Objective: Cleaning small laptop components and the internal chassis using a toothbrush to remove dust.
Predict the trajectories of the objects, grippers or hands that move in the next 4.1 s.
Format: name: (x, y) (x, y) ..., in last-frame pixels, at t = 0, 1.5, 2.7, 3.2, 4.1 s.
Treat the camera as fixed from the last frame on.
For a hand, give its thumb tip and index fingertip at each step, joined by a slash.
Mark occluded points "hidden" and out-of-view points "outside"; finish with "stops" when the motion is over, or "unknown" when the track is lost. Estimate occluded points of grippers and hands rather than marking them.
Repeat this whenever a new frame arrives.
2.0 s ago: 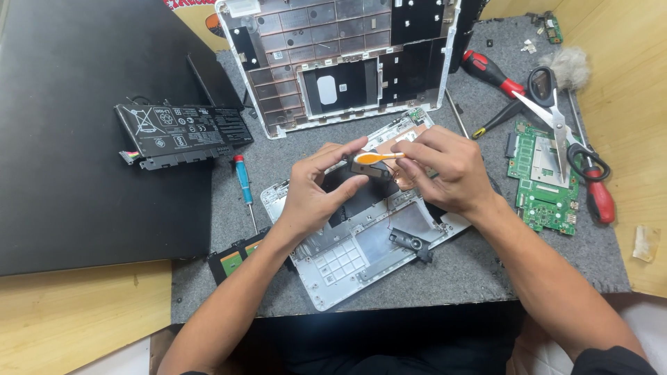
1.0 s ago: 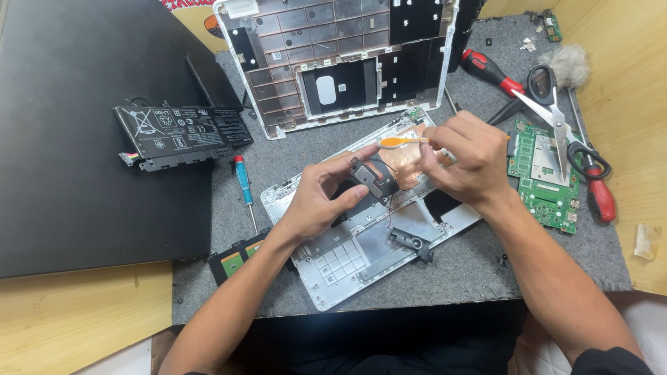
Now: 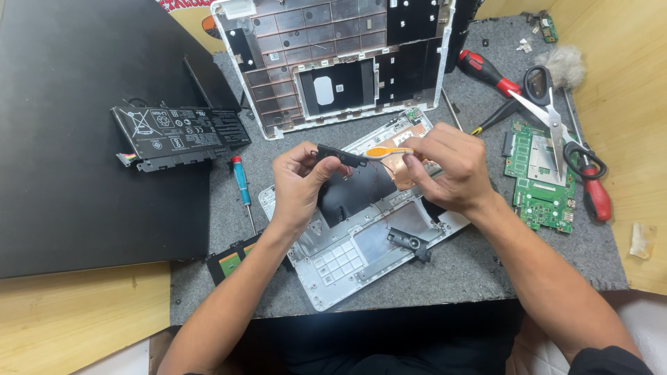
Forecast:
orange and white toothbrush: (396, 151) (377, 161) (365, 174) (369, 172) (365, 181)
black laptop speaker module: (340, 156) (354, 168) (338, 174) (340, 176) (327, 186)
left hand: (343, 154)/(338, 165) (365, 183)/(353, 149) (351, 170)/(336, 134) (366, 193)/(333, 129) (368, 188)/(337, 130)
right hand: (406, 153)/(400, 154) (390, 161)/(383, 161) (377, 188)/(364, 175) (381, 183)/(365, 171) (378, 190)/(365, 186)

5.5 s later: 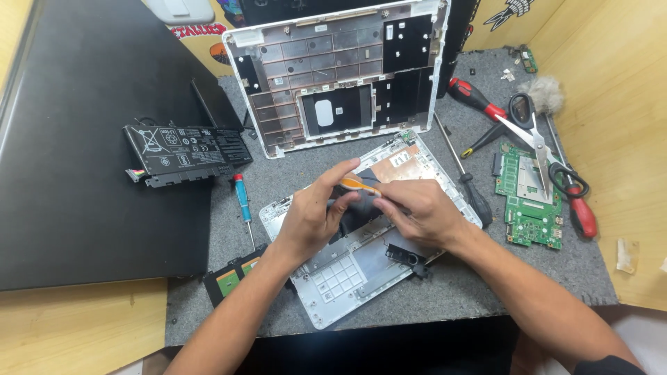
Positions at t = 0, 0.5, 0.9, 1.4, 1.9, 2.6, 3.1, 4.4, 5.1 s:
orange and white toothbrush: (366, 187) (368, 194) (371, 184) (362, 195) (370, 185) (375, 176) (376, 177) (372, 195) (370, 186)
black laptop speaker module: (344, 191) (348, 184) (346, 188) (357, 180) (361, 175) (349, 183) (349, 188) (353, 185) (350, 192)
left hand: (358, 192)/(357, 158) (364, 198)/(356, 151) (363, 199)/(352, 152) (361, 198)/(345, 142) (364, 196)/(338, 133) (364, 192)/(341, 134) (370, 195)/(351, 140) (365, 199)/(356, 156) (367, 195)/(354, 152)
right hand: (377, 196)/(369, 198) (378, 197)/(368, 202) (380, 193)/(369, 200) (374, 203)/(368, 209) (382, 192)/(383, 197) (390, 184)/(391, 191) (389, 185)/(393, 189) (385, 197)/(379, 191) (384, 192)/(378, 188)

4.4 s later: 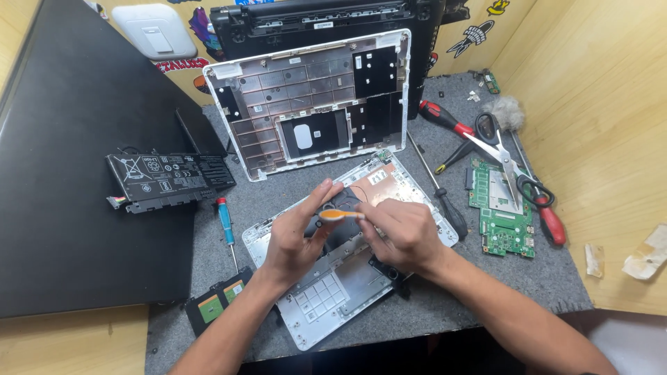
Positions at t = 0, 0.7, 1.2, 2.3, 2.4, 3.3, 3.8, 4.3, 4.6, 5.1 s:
orange and white toothbrush: (348, 215) (347, 206) (346, 206) (346, 209) (353, 195) (346, 209) (353, 195) stops
black laptop speaker module: (328, 206) (325, 213) (324, 213) (321, 212) (325, 206) (322, 214) (331, 200) (326, 189) (327, 192) (342, 209)
left hand: (341, 219)/(329, 178) (343, 215)/(327, 175) (341, 216)/(325, 174) (341, 216)/(310, 165) (339, 214)/(307, 165) (334, 219)/(326, 194) (341, 212)/(322, 184) (332, 200)/(329, 172) (334, 202)/(333, 177) (350, 217)/(351, 196)
right hand: (360, 216)/(355, 211) (360, 211)/(355, 208) (361, 213)/(358, 207) (359, 212)/(356, 206) (366, 200)/(361, 198) (359, 213)/(353, 210) (369, 202)/(366, 199) (370, 200)/(368, 201) (368, 198)/(363, 195) (366, 196)/(362, 193)

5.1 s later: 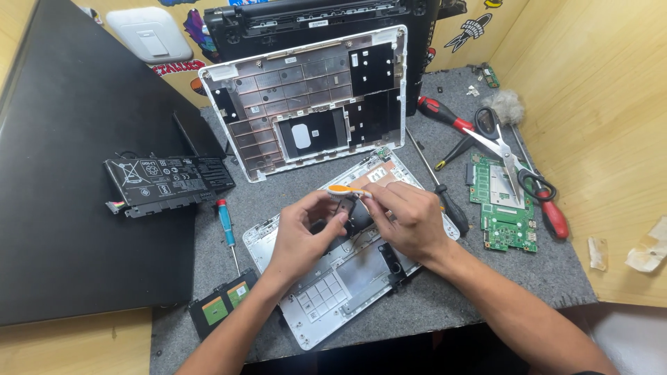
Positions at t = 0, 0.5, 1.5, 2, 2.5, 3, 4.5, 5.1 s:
orange and white toothbrush: (354, 191) (360, 183) (349, 196) (350, 195) (352, 196) (365, 211) (351, 227) (358, 217)
black laptop speaker module: (342, 209) (339, 197) (328, 209) (306, 192) (342, 218) (324, 221) (304, 196) (295, 202)
black laptop speaker module: (392, 264) (392, 264) (392, 264) (380, 258) (355, 249) stops
left hand: (350, 217)/(351, 195) (342, 210)/(340, 184) (325, 198)/(313, 181) (309, 186)/(292, 183) (360, 225)/(338, 216) (323, 218)/(304, 208) (302, 210)/(286, 208) (296, 216)/(281, 190)
right hand: (367, 196)/(362, 192) (371, 189)/(366, 186) (361, 205)/(354, 199) (363, 201)/(357, 192) (365, 200)/(359, 191) (350, 233)/(341, 209) (332, 267)/(331, 233) (334, 244)/(330, 246)

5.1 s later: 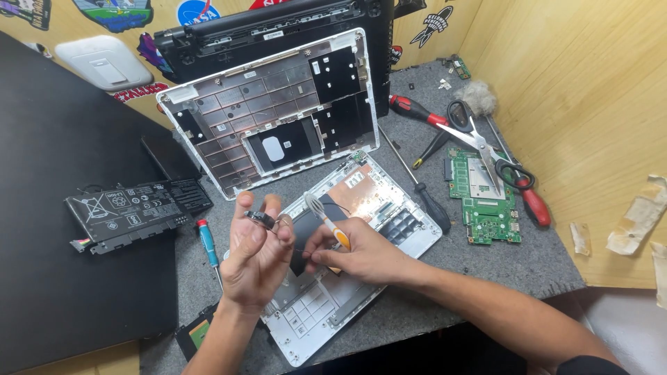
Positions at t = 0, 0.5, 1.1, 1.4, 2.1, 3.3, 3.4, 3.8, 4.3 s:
orange and white toothbrush: (332, 226) (381, 190) (386, 177) (375, 197) (319, 211) (315, 216) (320, 207) (315, 214) (319, 214)
black laptop speaker module: (262, 219) (335, 240) (273, 199) (285, 209) (296, 215) (288, 206) (307, 219) (292, 203) (293, 204)
black laptop speaker module: (325, 260) (333, 231) (343, 196) (342, 203) hidden (342, 202) hidden hidden hidden
left hand: (263, 234)/(247, 208) (342, 259)/(331, 191) (279, 201)/(270, 195) (300, 213)/(277, 215) (301, 222)/(286, 180) (292, 222)/(284, 186) (310, 232)/(305, 198) (295, 218)/(286, 182) (296, 218)/(282, 186)
right hand: (310, 256)/(307, 258) (355, 204)/(346, 210) (350, 192)/(344, 193) (344, 211)/(344, 205) (344, 219)/(321, 204) (339, 221)/(325, 211) (341, 214)/(325, 202) (337, 218)/(323, 208) (346, 217)/(327, 205)

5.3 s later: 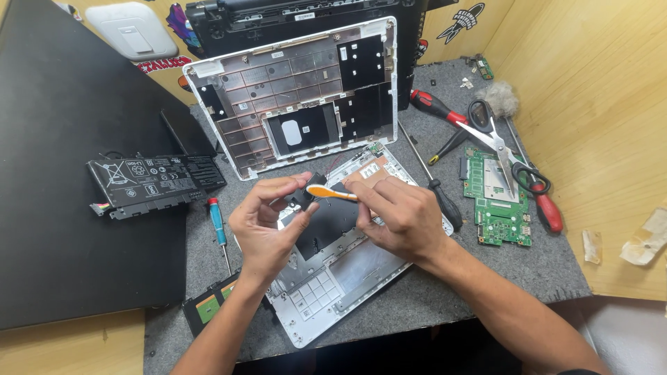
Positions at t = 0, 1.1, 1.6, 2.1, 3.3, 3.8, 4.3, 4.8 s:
left hand: (322, 205)/(300, 185) (321, 198)/(292, 189) (324, 200)/(295, 188) (317, 197)/(287, 173) (320, 198)/(300, 164) stops
right hand: (365, 200)/(347, 188) (350, 204)/(335, 191) (347, 207)/(333, 192) (351, 201)/(342, 187) (349, 204)/(337, 193) (348, 210)/(335, 195) stops

